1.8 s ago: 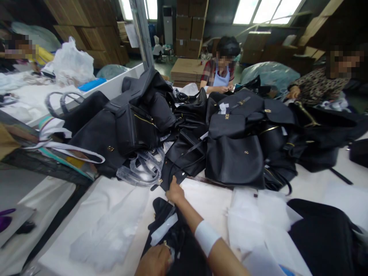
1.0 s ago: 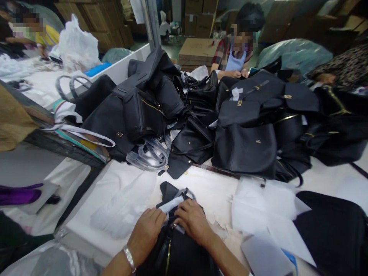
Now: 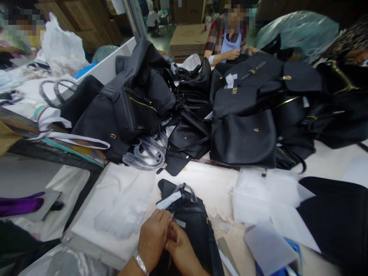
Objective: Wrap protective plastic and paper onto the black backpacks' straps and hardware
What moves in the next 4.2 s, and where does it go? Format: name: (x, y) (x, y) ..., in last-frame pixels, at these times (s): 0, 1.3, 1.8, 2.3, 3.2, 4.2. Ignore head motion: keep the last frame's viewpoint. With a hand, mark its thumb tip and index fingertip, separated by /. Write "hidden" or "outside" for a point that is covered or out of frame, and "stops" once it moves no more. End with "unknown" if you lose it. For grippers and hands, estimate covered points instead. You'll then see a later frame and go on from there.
black backpack with gold zipper: (189, 238) (180, 257) (180, 257) (180, 257) (181, 246) (185, 243)
plastic-wrapped straps: hidden (146, 272) (132, 266) outside (160, 232) (161, 237)
left hand: (167, 221)/(172, 220) outside outside outside (155, 245)/(156, 247) (170, 230)/(167, 233)
right hand: (161, 243)/(161, 226) (165, 221)/(167, 215) (164, 227)/(162, 221) (165, 242)/(163, 238) (181, 216)/(176, 218) (187, 214)/(185, 217)

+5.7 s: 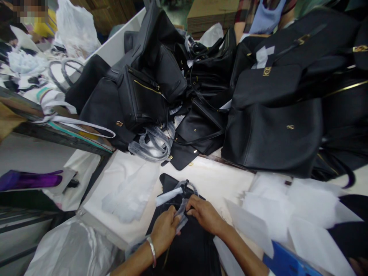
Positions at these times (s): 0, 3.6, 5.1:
black backpack with gold zipper: (184, 242) (187, 226) (181, 239)
plastic-wrapped straps: (173, 226) (176, 216) (176, 220)
left hand: (179, 215)/(177, 219) (177, 231)/(177, 219) (183, 208)/(183, 210)
right hand: (192, 208)/(188, 210) (258, 270)/(251, 239) (193, 207)/(190, 203)

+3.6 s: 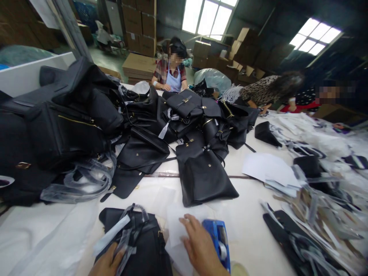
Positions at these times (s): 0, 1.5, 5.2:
black backpack with gold zipper: (138, 249) (135, 270) (142, 246)
plastic-wrapped straps: (124, 245) (124, 248) (133, 232)
left hand: (126, 260)/(125, 250) (131, 230)/(131, 232) (133, 228)/(133, 238)
right hand: (189, 237)/(182, 219) (142, 223)/(138, 222) (137, 211)/(135, 211)

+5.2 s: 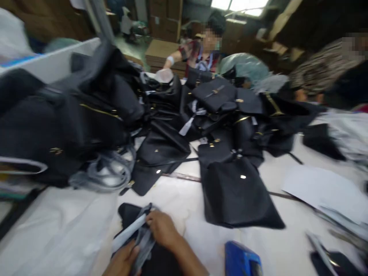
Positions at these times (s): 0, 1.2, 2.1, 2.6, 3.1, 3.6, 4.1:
black backpack with gold zipper: (151, 253) (144, 272) (147, 273) stops
plastic-wrapped straps: (143, 247) (128, 257) (138, 249) (133, 272) outside outside (160, 169)
left hand: (143, 241)/(143, 251) (136, 256)/(135, 256) (139, 255)/(138, 259) unknown
right hand: (149, 222)/(146, 220) (142, 225)/(139, 224) (158, 221)/(156, 223) outside outside outside (179, 214)/(174, 206)

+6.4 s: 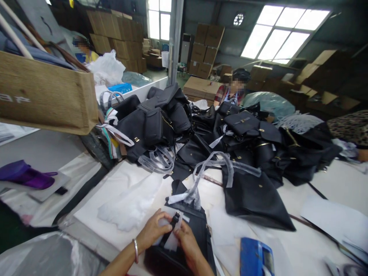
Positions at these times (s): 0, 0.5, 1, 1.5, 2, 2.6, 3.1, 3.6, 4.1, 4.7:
small white wrapping paper: (173, 232) (175, 223) (171, 218) (170, 215) (171, 216) (171, 217) (170, 218) (169, 217) (170, 217) (174, 217)
left hand: (171, 226)/(172, 220) (177, 211)/(179, 202) (172, 207)/(175, 206) (175, 206)/(176, 205) (172, 203)/(176, 204) (177, 208)/(179, 206) (175, 208)/(178, 210) (176, 209)/(179, 207) (176, 208)/(179, 206) (176, 207)/(180, 215)
right hand: (174, 227)/(171, 216) (175, 223)/(174, 212) (173, 215)/(171, 207) (173, 216)/(173, 203) (170, 220)/(173, 207) (178, 215)/(176, 212) (179, 212)/(175, 210) (179, 209)/(176, 215) (178, 208)/(178, 216) (182, 209)/(180, 214)

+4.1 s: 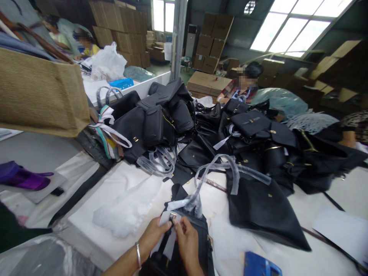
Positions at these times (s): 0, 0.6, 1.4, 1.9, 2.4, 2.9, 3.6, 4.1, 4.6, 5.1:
black backpack with gold zipper: (179, 245) (179, 245) (182, 251) (188, 237) (187, 245) (183, 250) (183, 249) (185, 251) (183, 250) (184, 248)
small white wrapping paper: (167, 232) (171, 232) (175, 233) (178, 227) (177, 226) (183, 228) (178, 229) (179, 231) (181, 232) (186, 225)
left hand: (174, 222)/(178, 218) (174, 221)/(178, 229) (185, 234)/(186, 225) unknown
right hand: (177, 221)/(177, 229) (181, 223)/(178, 228) (182, 221)/(183, 228) (181, 233)/(182, 226) (181, 226)/(184, 227) (186, 230)/(184, 229) (184, 225)/(184, 233) (187, 228)/(184, 232) (189, 224)/(187, 236) (190, 225)/(188, 235)

